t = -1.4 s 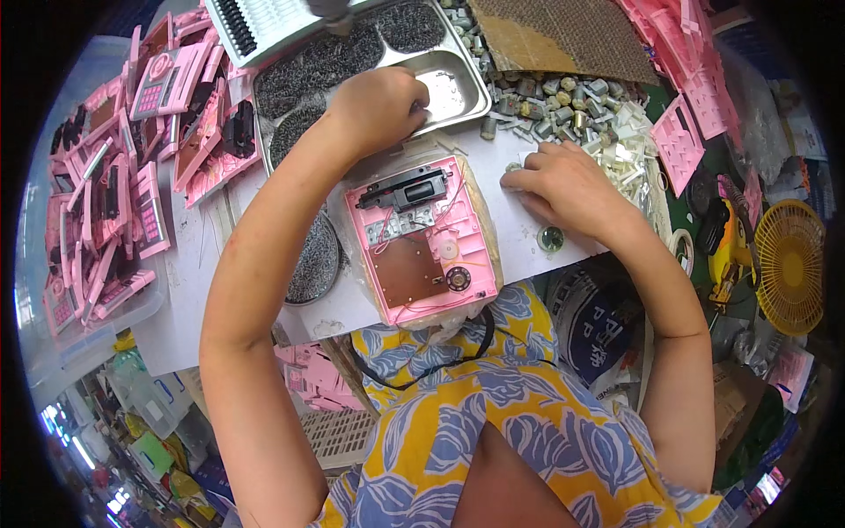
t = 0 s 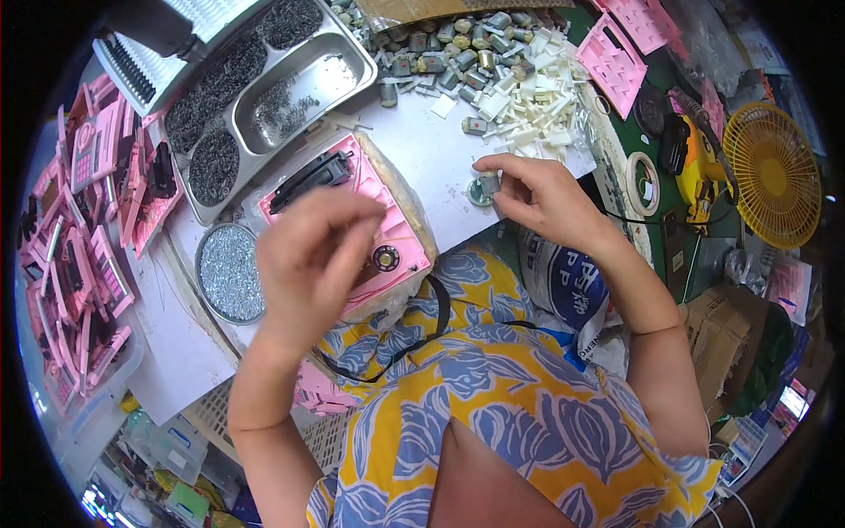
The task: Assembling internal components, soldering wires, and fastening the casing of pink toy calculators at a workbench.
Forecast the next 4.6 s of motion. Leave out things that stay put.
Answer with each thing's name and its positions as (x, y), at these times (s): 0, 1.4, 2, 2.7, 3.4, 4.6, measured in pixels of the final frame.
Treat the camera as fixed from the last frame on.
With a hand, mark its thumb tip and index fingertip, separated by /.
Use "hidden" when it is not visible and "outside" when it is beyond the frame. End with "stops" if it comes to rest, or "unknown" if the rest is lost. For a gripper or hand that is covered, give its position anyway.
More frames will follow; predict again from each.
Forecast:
small silver motor: (487, 183) (396, 277) (392, 299) (425, 193) (357, 195) (359, 193)
left hand: (369, 221)/(371, 210) (400, 287)/(383, 282) (390, 304)/(374, 297) (367, 198)/(355, 190) (319, 244)/(309, 243) (296, 102)/(291, 92)
right hand: (501, 197)/(480, 170) (417, 278)/(403, 233) (418, 306)/(398, 282) (447, 202)/(437, 173) (382, 194)/(376, 174) (507, 111)/(509, 98)

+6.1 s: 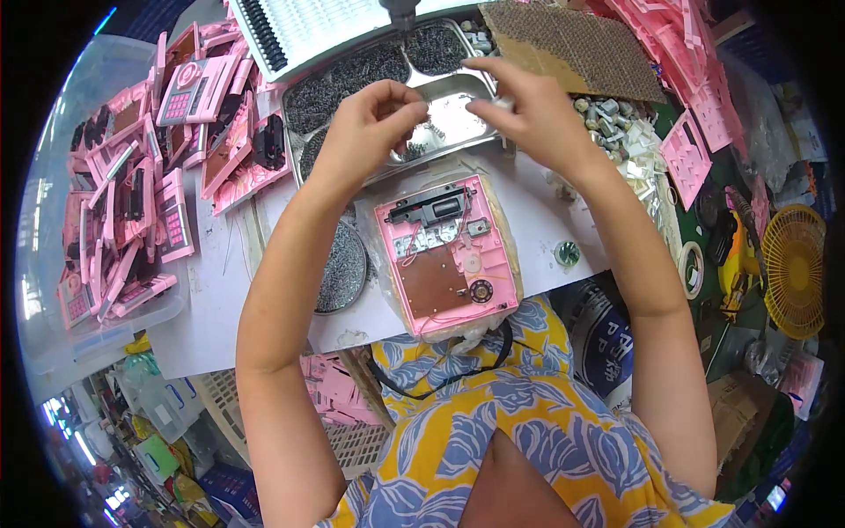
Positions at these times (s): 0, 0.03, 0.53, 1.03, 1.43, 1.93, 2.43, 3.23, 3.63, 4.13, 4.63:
white plastic latch: (516, 99) (516, 99) (555, 244) (503, 357) (559, 273) (550, 243) (489, 259) (481, 260) stops
small metal spring: hidden hidden (494, 267) (516, 275) (531, 280) (520, 246) (467, 264) stops
left hand: (425, 108)/(426, 112) (425, 114)/(424, 115) (485, 279)/(501, 262) (498, 370)/(513, 380) (493, 301)/(482, 278) (481, 261)/(475, 256) (476, 322)/(467, 287) (445, 290)/(435, 260) (462, 238)/(452, 227) (439, 247)/(430, 232) (445, 289)/(442, 281)
right hand: (471, 104)/(470, 90) (475, 103)/(475, 88) (502, 244)/(504, 223) (510, 385)/(499, 384) (561, 288)/(550, 255) (555, 258)/(547, 232) (510, 264)/(497, 246) (571, 184)/(568, 172) (500, 214)/(495, 204) (449, 243)/(453, 234) (473, 246)/(478, 237)

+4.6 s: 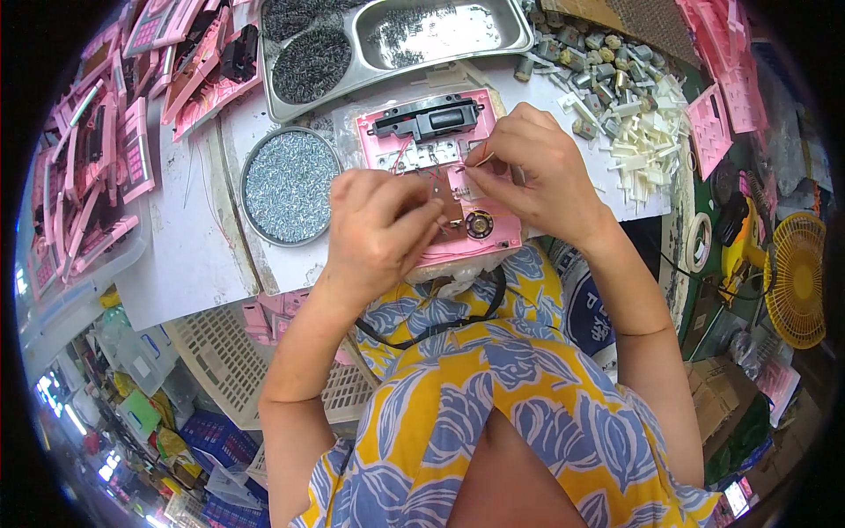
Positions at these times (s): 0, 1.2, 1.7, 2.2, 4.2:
black soldering iron: hidden hidden (665, 234) (596, 215) (593, 209)
left hand: (438, 220)/(435, 210) (454, 160)/(450, 154) (469, 163)/(464, 153) (465, 165)/(464, 152) (474, 163)/(469, 151)
right hand: (477, 171)/(483, 162) (759, 216)/(760, 220) (659, 225)/(658, 199) (582, 215)/(579, 191) (577, 208)/(578, 184)

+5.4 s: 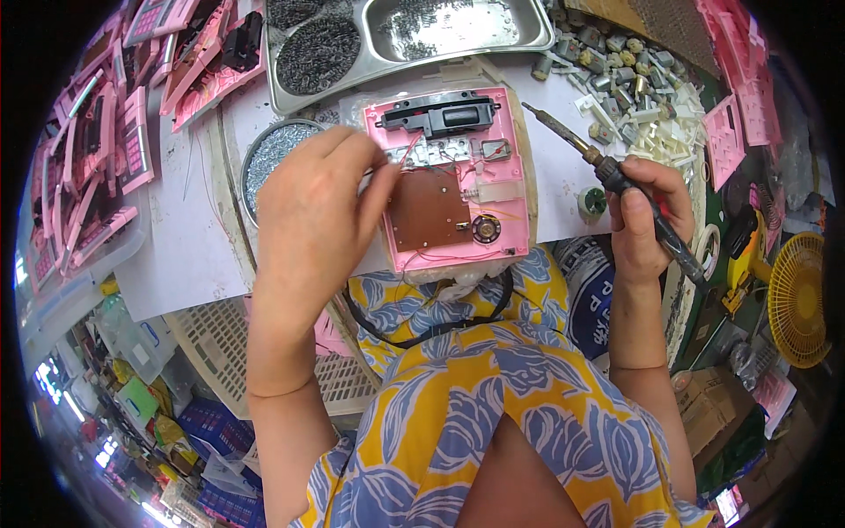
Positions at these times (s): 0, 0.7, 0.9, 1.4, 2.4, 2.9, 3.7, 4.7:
black soldering iron: (621, 182) (496, 129) (496, 127) (529, 163) (569, 190) (565, 189) (563, 189) (597, 186)
left hand: (389, 166)/(379, 161) (439, 160)/(444, 156) (437, 155)/(447, 157) (434, 156)/(431, 164) (433, 148)/(424, 145) (429, 146)/(422, 145) stops
right hand: (623, 191)/(624, 160) (466, 154)/(455, 90) (462, 152)/(451, 86) (479, 163)/(483, 112) (541, 193)/(542, 166) (536, 195)/(532, 168) (534, 192)/(526, 168) (570, 186)/(571, 160)

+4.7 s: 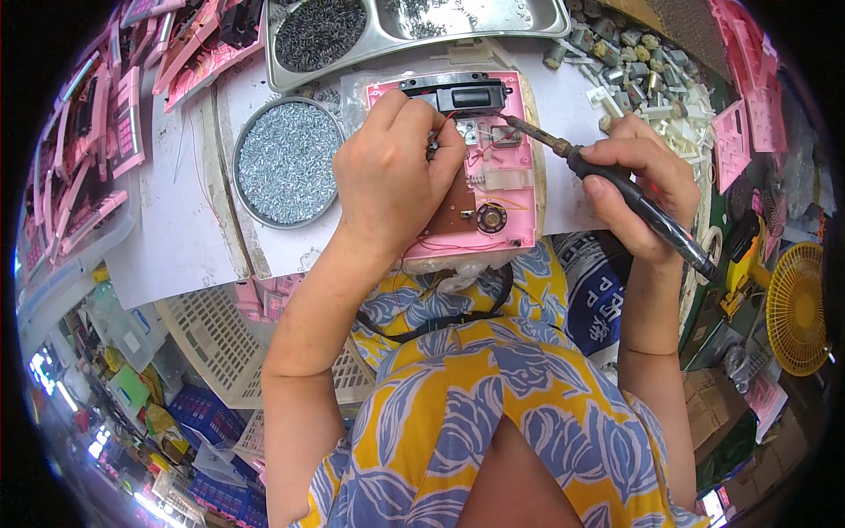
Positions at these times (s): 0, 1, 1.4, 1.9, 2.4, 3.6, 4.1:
black soldering iron: (613, 180) (651, 186) (654, 188) (649, 185) (607, 189) (591, 168) (626, 188)
left hand: (441, 124)/(433, 130) (474, 167)/(481, 114) (453, 162)/(449, 139) (430, 125)/(419, 115) (430, 133)/(421, 121) (438, 131)/(429, 124) (430, 125)/(421, 118)
right hand: (584, 178)/(587, 151) (633, 184)/(641, 156) (637, 188)/(643, 159) (632, 189)/(639, 160) (569, 185)/(571, 157) (545, 165)/(548, 135) (603, 190)/(610, 160)

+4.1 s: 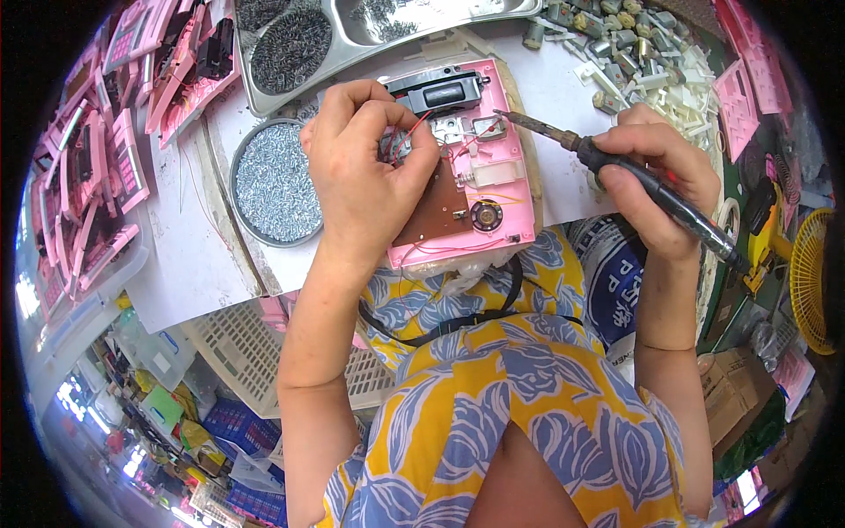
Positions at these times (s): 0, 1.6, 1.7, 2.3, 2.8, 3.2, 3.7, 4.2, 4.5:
black soldering iron: (623, 169) (666, 166) (668, 165) (686, 179) (664, 220) (619, 243) (623, 241) (642, 230) (641, 232)
thin red wire: (417, 123) (402, 133) stops
left hand: (413, 128)/(401, 122) (486, 208)/(485, 190) (490, 214)/(490, 198) (484, 213)/(487, 198) (477, 205)/(477, 191) (476, 206)/(479, 192) (475, 206)/(482, 191) (471, 220)/(487, 203) (468, 222)/(485, 203)
right hand: (599, 174)/(602, 140) (648, 167)/(652, 133) (650, 167)/(654, 134) (668, 176)/(676, 142) (652, 228)/(653, 194) (593, 250)/(591, 224) (601, 244)/(601, 219) (625, 235)/(625, 208) (622, 237)/(623, 208)

